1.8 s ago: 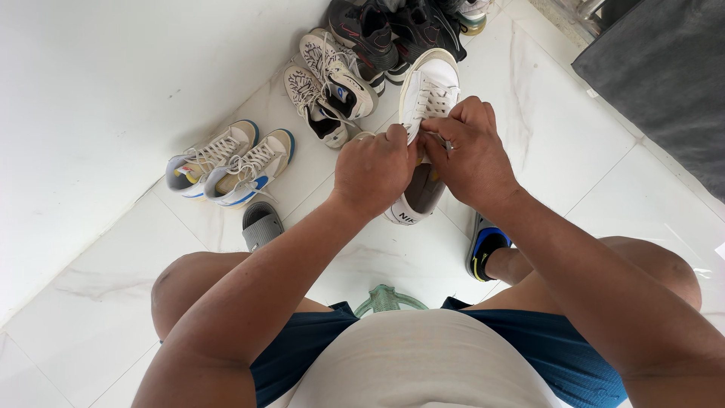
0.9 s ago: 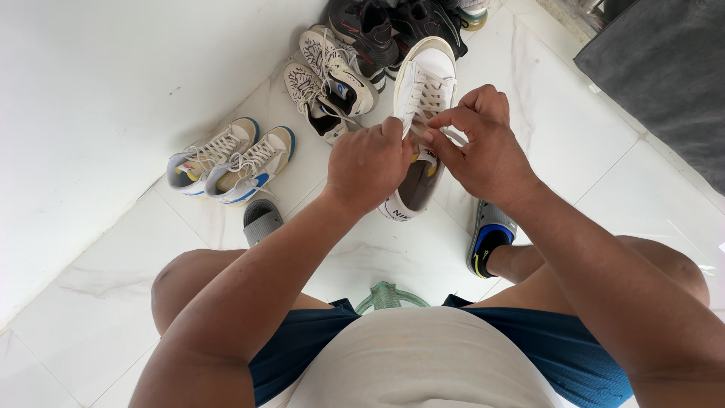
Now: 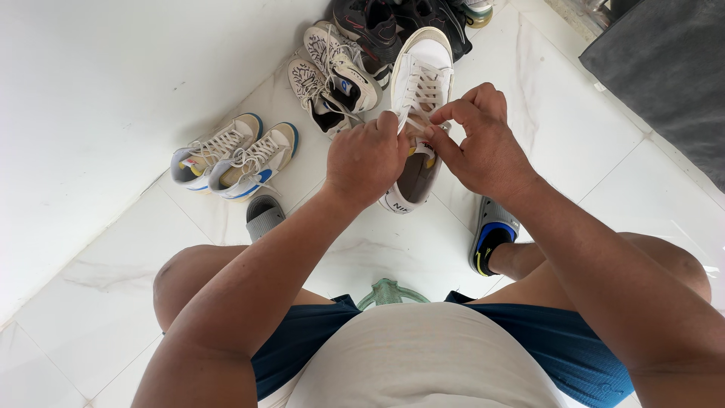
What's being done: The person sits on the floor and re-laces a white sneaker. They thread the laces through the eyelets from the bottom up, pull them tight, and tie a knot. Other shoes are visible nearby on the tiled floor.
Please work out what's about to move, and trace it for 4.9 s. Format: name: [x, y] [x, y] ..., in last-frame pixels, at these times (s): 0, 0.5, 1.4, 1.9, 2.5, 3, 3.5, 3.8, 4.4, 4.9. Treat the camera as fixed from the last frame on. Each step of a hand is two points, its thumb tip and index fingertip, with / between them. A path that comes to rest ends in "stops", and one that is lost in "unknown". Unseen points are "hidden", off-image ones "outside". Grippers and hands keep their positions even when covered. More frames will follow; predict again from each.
white low-top Nike sneaker: [418, 119] [420, 116] [406, 106] [409, 99] [419, 102] [420, 120] [413, 118] [419, 116] [417, 127] [416, 125]
white shoelace: [425, 95] [422, 99] [404, 82] [404, 79] [418, 81] [412, 89] [395, 90] [412, 93] [409, 95] [410, 100]
left hand: [404, 132]/[388, 138] [400, 128]/[385, 135] [390, 119]/[372, 125] [410, 139]/[394, 137] [407, 140]/[395, 138] [417, 136]/[424, 109] [427, 131]/[420, 133] [417, 134]/[410, 127] [422, 135]/[418, 121] [413, 135]/[405, 135]
right hand: [428, 136]/[435, 125] [439, 136]/[442, 136] [444, 126]/[471, 124] [452, 127]/[467, 120] [446, 124]/[456, 143] [440, 136]/[458, 156] [435, 138]/[456, 146] [441, 126]/[464, 129] [436, 136]/[459, 147] [436, 137]/[458, 150]

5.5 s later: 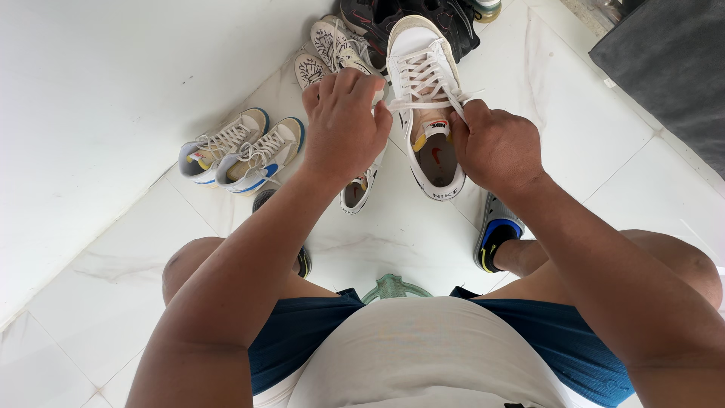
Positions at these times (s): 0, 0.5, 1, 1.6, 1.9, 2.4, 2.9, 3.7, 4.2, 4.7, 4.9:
white low-top Nike sneaker: [428, 108] [417, 120] [417, 115] [420, 123] [435, 112] [429, 102] [422, 108] [435, 122] [430, 132] [433, 130] [425, 127]
white shoelace: [419, 91] [412, 93] [408, 90] [411, 95] [424, 89] [422, 80] [421, 85] [443, 94] [432, 116] [443, 102] [428, 106]
left hand: [380, 106]/[380, 90] [418, 126]/[412, 122] [410, 129]/[401, 122] [414, 138]/[402, 125] [414, 146]/[404, 136] [409, 122]/[377, 119] [405, 130]/[387, 140] [416, 137]/[398, 140] [412, 143]/[395, 144] [417, 147]/[402, 145] [406, 132]/[391, 137]
right hand: [452, 116]/[473, 133] [435, 130]/[459, 145] [441, 123]/[464, 139] [440, 128]/[460, 141] [456, 118]/[474, 129] [456, 124]/[472, 134] [438, 145]/[431, 110] [423, 132]/[432, 126] [434, 152]/[436, 146] [427, 137]/[431, 139] [432, 157]/[439, 153]

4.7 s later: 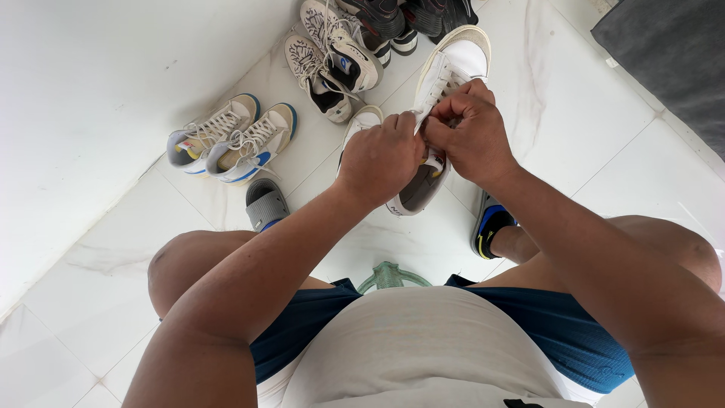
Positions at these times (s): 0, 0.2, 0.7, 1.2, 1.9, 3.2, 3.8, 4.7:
white low-top Nike sneaker: [436, 120] [428, 116] [433, 120] [421, 106] [436, 114] [387, 83] [416, 98] [415, 107]
white shoelace: [446, 91] [431, 95] [442, 90] [425, 91] [441, 95] [398, 75] [420, 78] [425, 90]
left hand: [419, 137]/[403, 136] [408, 122]/[392, 127] [417, 135]/[402, 136] [403, 117]/[389, 117] [415, 131]/[401, 129] [369, 96]/[357, 92] [394, 119]/[381, 103] [396, 119]/[384, 117]
right hand: [430, 127]/[433, 130] [434, 148]/[441, 144] [425, 127]/[428, 125] [447, 154]/[450, 157] [445, 121]/[443, 132] [434, 143]/[441, 149] [434, 114]/[439, 93] [443, 104]/[448, 118]

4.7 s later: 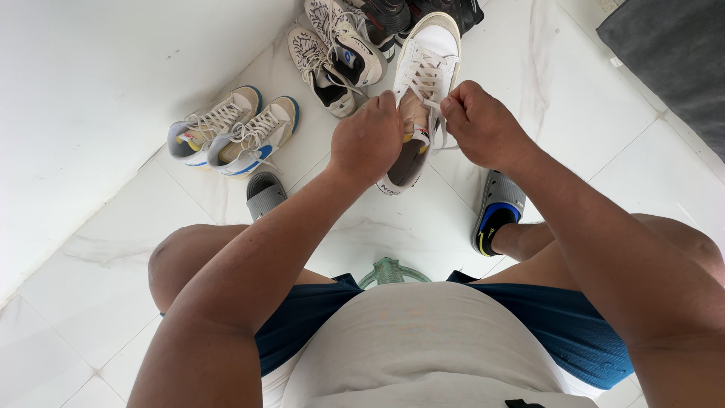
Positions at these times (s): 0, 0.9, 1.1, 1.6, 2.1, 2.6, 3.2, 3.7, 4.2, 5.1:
white low-top Nike sneaker: [417, 102] [411, 156] [420, 157] [428, 82] [428, 82] [431, 87] [410, 103] [421, 100] [412, 112] [414, 113]
white shoelace: [427, 85] [401, 132] [417, 130] [428, 59] [431, 58] [433, 55] [404, 68] [418, 72] [404, 69] [409, 70]
left hand: [398, 115]/[386, 112] [399, 157]/[390, 155] [406, 150]/[395, 155] [403, 114]/[390, 80] [395, 112]/[388, 81] [418, 100]/[418, 83] [427, 107]/[418, 110] [415, 101]/[404, 77] [420, 106]/[411, 106] [424, 108]/[414, 112]
right hand: [445, 100]/[450, 114] [419, 104]/[456, 60] [430, 123]/[459, 132] [426, 121]/[457, 132] [453, 108]/[472, 126] [454, 99]/[474, 122] [434, 118]/[457, 137] [449, 104]/[472, 130] [431, 119]/[463, 143] [428, 118]/[461, 143]

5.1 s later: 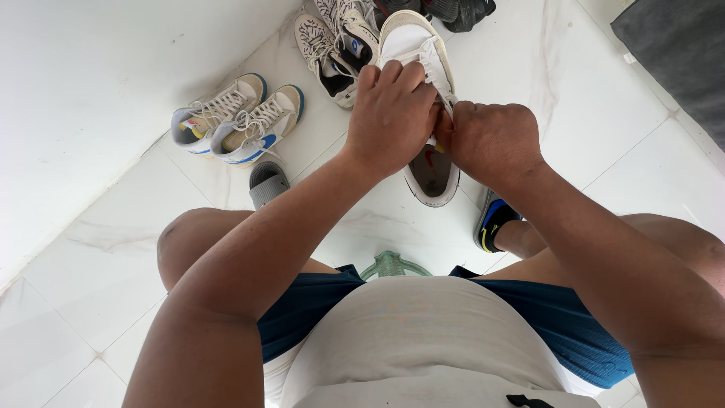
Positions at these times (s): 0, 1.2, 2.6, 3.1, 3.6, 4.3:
white shoelace: [420, 63] [411, 62] [417, 69] [416, 76] [419, 79] [474, 103]
left hand: [434, 103]/[424, 107] [426, 106]/[417, 104] [427, 109]/[412, 104] [432, 138]/[416, 126] [412, 117]/[392, 113] [461, 91]/[446, 93]
right hand: [437, 113]/[469, 140] [434, 123]/[468, 139] [441, 113]/[472, 131] [451, 105]/[478, 130] [451, 107]/[478, 131] [451, 118]/[479, 135]

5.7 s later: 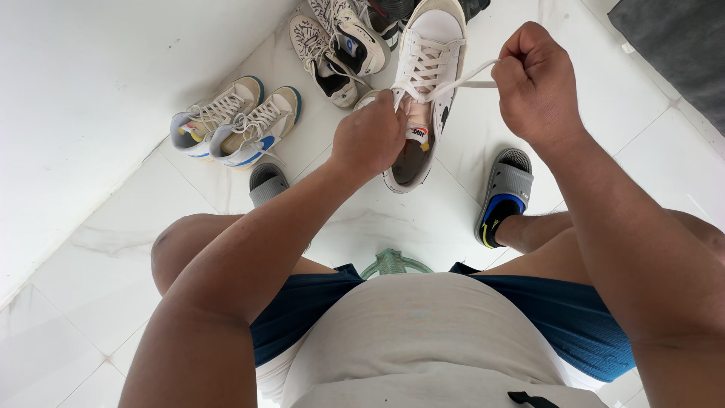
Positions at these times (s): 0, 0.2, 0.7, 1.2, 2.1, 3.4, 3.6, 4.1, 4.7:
white low-top Nike sneaker: [421, 93] [418, 89] [432, 89] [431, 91] [440, 80] [441, 100] [440, 95] [443, 80] [439, 86]
white shoelace: [436, 77] [429, 75] [433, 71] [432, 70] [448, 63] [451, 83] [448, 79] [452, 58] [446, 67]
left hand: [404, 112]/[386, 115] [399, 108]/[381, 110] [407, 113]/[395, 101] [408, 108]/[375, 60] [398, 104]/[401, 42] [423, 126]/[428, 78] [417, 114]/[417, 64] [412, 100]/[405, 47] [411, 104]/[409, 50]
right hand: [507, 61]/[505, 75] [497, 80]/[530, 104] [444, 100]/[450, 79] [451, 90]/[460, 85] [471, 105]/[481, 74] [451, 135]/[470, 103] [453, 116]/[467, 109] [490, 69]/[504, 64] [462, 107]/[465, 99]

